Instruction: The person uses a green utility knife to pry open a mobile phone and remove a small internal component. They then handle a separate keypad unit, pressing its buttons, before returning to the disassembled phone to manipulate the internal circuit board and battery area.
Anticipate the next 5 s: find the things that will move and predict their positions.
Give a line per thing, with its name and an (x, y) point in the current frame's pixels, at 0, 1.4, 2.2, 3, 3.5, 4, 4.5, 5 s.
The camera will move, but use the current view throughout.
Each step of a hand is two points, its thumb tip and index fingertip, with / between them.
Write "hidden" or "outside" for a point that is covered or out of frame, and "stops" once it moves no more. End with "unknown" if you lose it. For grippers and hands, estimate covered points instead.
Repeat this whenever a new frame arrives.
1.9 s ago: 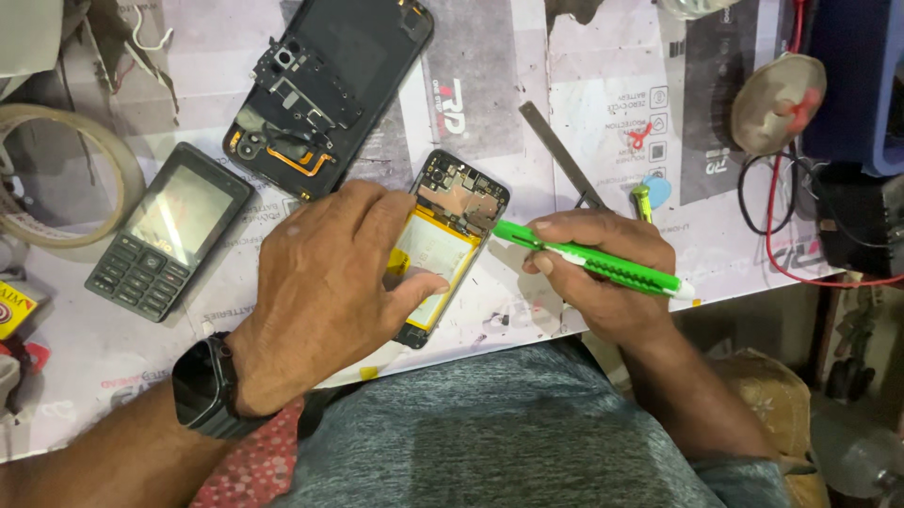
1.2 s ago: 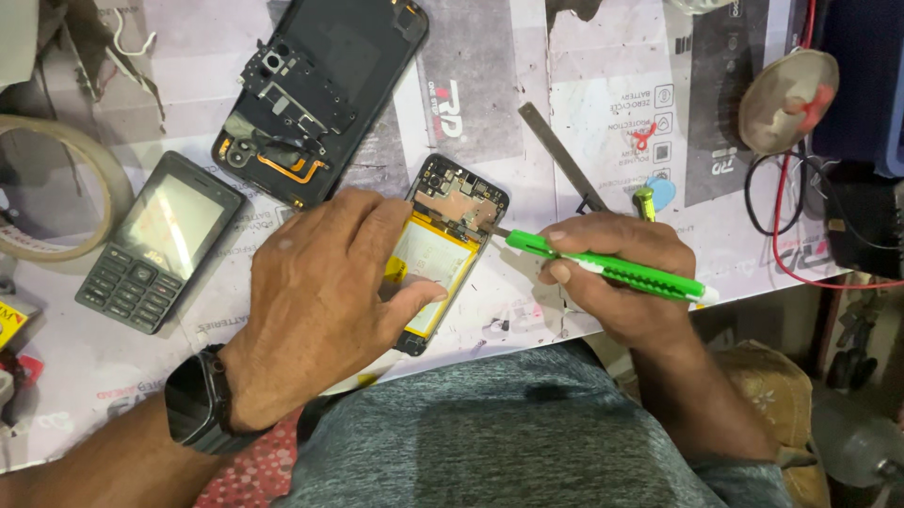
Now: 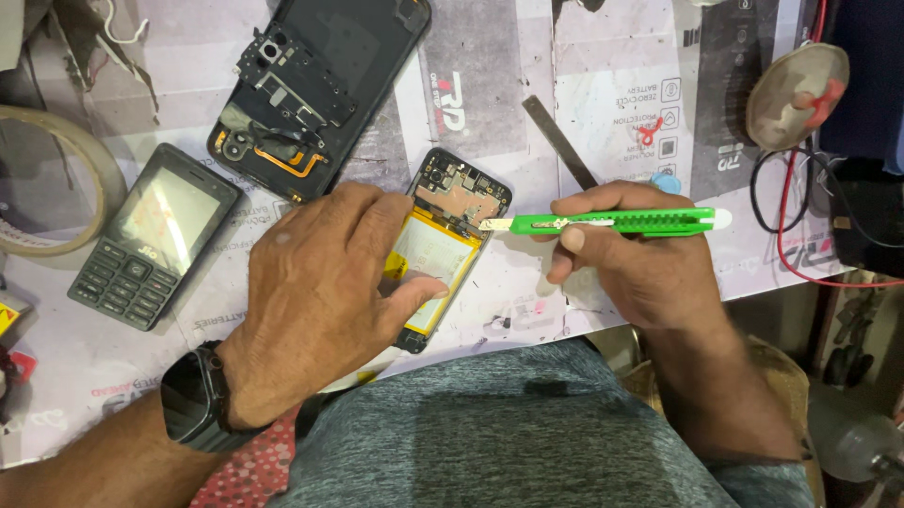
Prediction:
green utility knife: (610, 223) (598, 275) (599, 292) (578, 311) (562, 329) (590, 310) (611, 306) (588, 298)
left hand: (436, 296)/(405, 204) (428, 299)/(468, 201) (426, 308)/(449, 222) (427, 308)/(455, 231) (423, 313)/(459, 242) stops
right hand: (576, 236)/(562, 212) (555, 290)/(550, 264) (554, 299)/(549, 273) (528, 305)/(522, 287) (530, 332)/(521, 311) (550, 292)/(545, 278) (559, 291)/(559, 271) (542, 288)/(540, 264)

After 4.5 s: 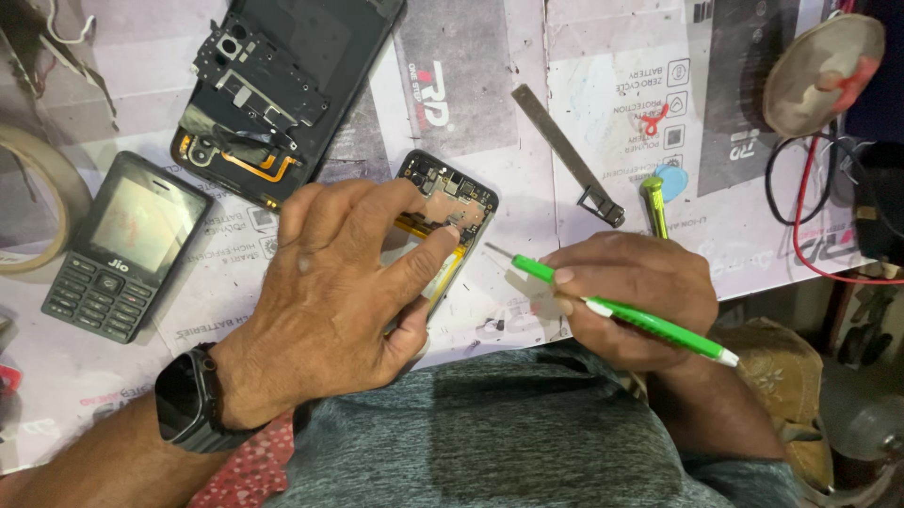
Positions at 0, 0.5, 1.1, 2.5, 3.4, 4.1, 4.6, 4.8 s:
green utility knife: (619, 308) (594, 299) (543, 343) (535, 343) (521, 344) (567, 362) (619, 331) (649, 311)
circuit board with copper shield: (449, 199) (449, 199) (449, 199) (449, 199) (477, 236) (463, 233) (440, 222) (419, 202)
left hand: (419, 308)/(454, 232) (419, 307)/(457, 233) (417, 307)/(452, 237) (422, 306)/(458, 236) (425, 235)/(500, 193) (438, 237)/(492, 201) (435, 201)/(473, 170) (412, 180)/(433, 138)
right hand: (563, 289)/(563, 270) (544, 286)/(542, 263) (500, 329)/(508, 313) (498, 342)/(500, 317) (504, 333)/(489, 318) (533, 332)/(541, 331) (565, 311)/(579, 295) (585, 291)/(605, 267)

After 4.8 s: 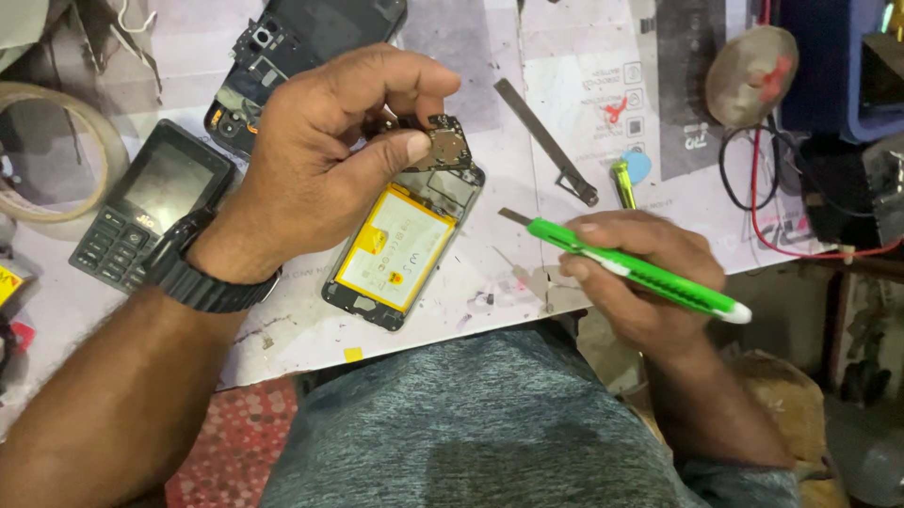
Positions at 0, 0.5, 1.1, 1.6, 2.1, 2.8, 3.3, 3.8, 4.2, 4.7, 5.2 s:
green utility knife: (631, 268) (558, 298) (662, 174) (577, 50) (533, 44) (515, 49) (522, 48) (522, 48) (525, 58) (549, 74) (499, 195)
circuit board with copper shield: (428, 145) (400, 114) (419, 139) (425, 223) (425, 222) (427, 222) (425, 238) (427, 244) (429, 249) (429, 266) (429, 282)
left hand: (421, 139)/(440, 95) (381, 90)/(378, 18) (408, 128)/(412, 68) (426, 211)/(434, 197) (425, 209)/(441, 183) (430, 207)/(425, 194) (425, 235)/(424, 227) (425, 243)/(422, 228) (426, 241)/(439, 228) (421, 270)/(461, 219) (421, 278)/(468, 239)
right hand: (573, 258)/(589, 229) (540, 295)/(542, 284) (624, 202)/(618, 175) (553, 118)/(546, 76) (526, 114)/(504, 60) (520, 111)/(499, 59) (522, 109)/(506, 57) (526, 110)/(506, 53) (534, 127)/(504, 73) (548, 141)/(528, 87) (534, 228)/(479, 181)

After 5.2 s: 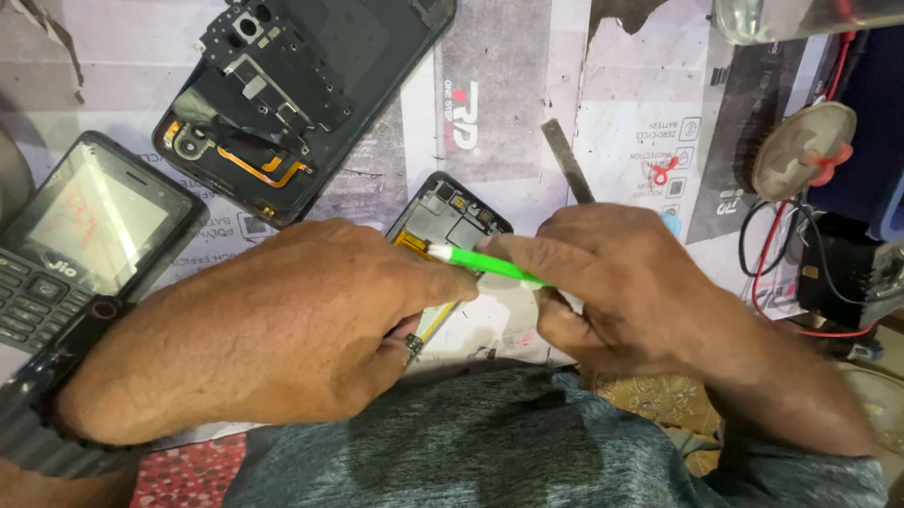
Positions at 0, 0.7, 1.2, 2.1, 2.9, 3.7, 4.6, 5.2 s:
green utility knife: (516, 272) (520, 306) (508, 305) (587, 109) stops
circuit board with copper shield: (408, 343) (399, 346) (385, 343) (405, 229) (469, 241) (464, 247) (443, 222) (438, 234)
left hand: (404, 353)/(462, 298) (390, 362)/(365, 359) (378, 356)/(378, 356) (411, 220)/(443, 172) (457, 294)/(503, 230) (403, 307)/(454, 212) (399, 241)/(448, 202) (405, 247)/(438, 215)
right hand: (542, 299)/(489, 242) (549, 327)/(495, 262) (526, 326)/(493, 272) (521, 299)/(538, 208) (508, 234)/(497, 191) (516, 296)/(507, 199) (466, 301)/(471, 267) (468, 288)/(468, 271)

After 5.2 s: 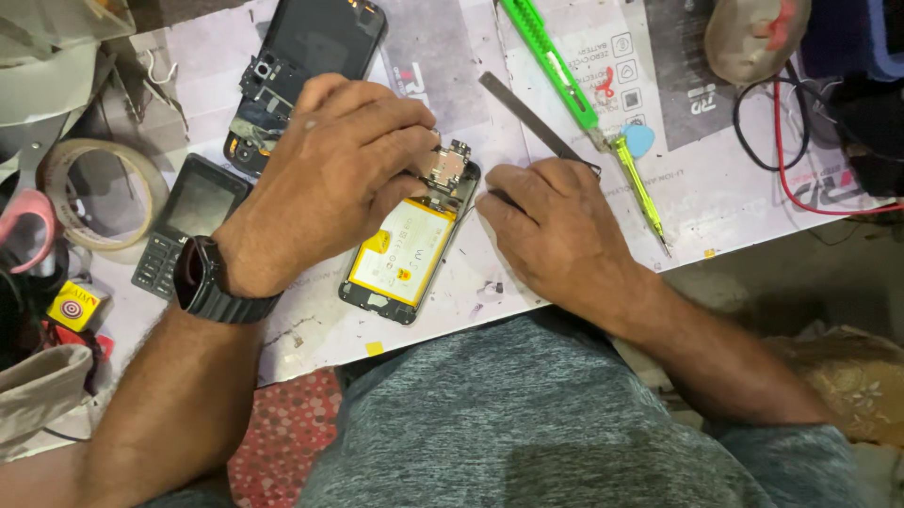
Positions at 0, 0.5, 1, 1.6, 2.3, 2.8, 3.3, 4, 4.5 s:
opened smartphone body with yellow-edged battery: (410, 240) (410, 240) (410, 240) (410, 240) (415, 227) (406, 255) (398, 262) (422, 242) (416, 239)
circuit board with copper shield: (441, 169) (443, 177) (442, 180) (436, 188) (430, 169) (428, 198) (418, 204) (435, 184) (429, 178)
left hand: (422, 189)/(431, 149) (421, 189)/(437, 157) (428, 188)/(438, 157) (418, 189)/(436, 168) (385, 328)/(365, 243) (388, 328)/(362, 201) (372, 349)/(344, 245) (401, 254)/(374, 169) (408, 237)/(422, 202)
right hand: (495, 226)/(482, 203) (495, 231)/(479, 199) (493, 233)/(479, 202) (476, 201)/(473, 174) (450, 185)/(461, 155) (449, 206)/(461, 184) (435, 230)/(437, 188) (449, 209)/(455, 171) (448, 201)/(457, 164)

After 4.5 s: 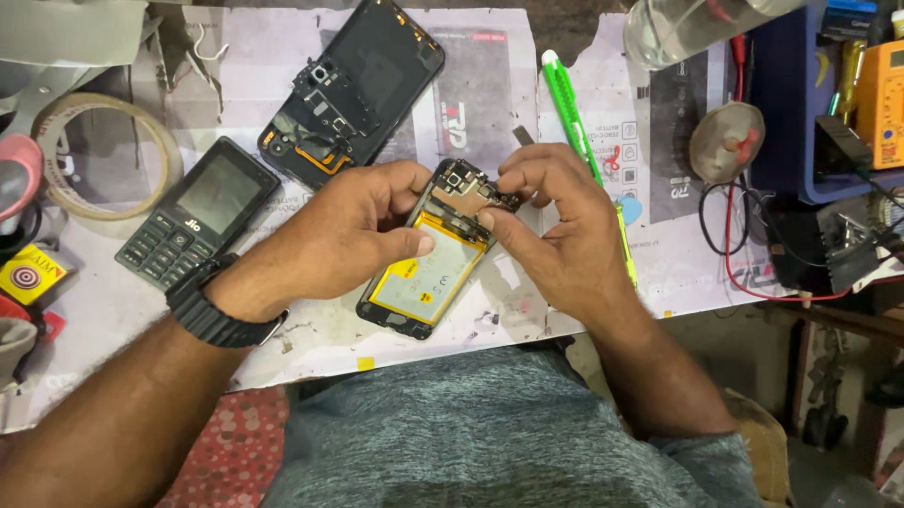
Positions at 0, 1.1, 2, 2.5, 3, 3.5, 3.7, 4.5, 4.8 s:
opened smartphone body with yellow-edged battery: (438, 250) (440, 253) (431, 250) (423, 263) (423, 261) (422, 259) stops
circuit board with copper shield: (472, 195) (465, 205) (451, 204) (436, 210) (436, 209) (434, 206) stops
small black SIM tray: hidden hidden (598, 222) (570, 231) (537, 242) (497, 254) (497, 252) (500, 246) (493, 226)
left hand: (433, 246)/(452, 215) (448, 208)/(444, 206) (454, 209)/(449, 183) (433, 209)/(433, 181) (435, 206)/(434, 178) (434, 203)/(433, 176) (434, 206)/(433, 176) (451, 215)/(433, 184) (443, 210)/(431, 180)
right hand: (484, 219)/(503, 187) (492, 228)/(485, 186) (599, 229)/(608, 213) (573, 230)/(591, 220) (534, 244)/(536, 232) (487, 263)/(494, 214) (491, 265)/(486, 220) (519, 241)/(522, 218) (514, 230)/(521, 219)

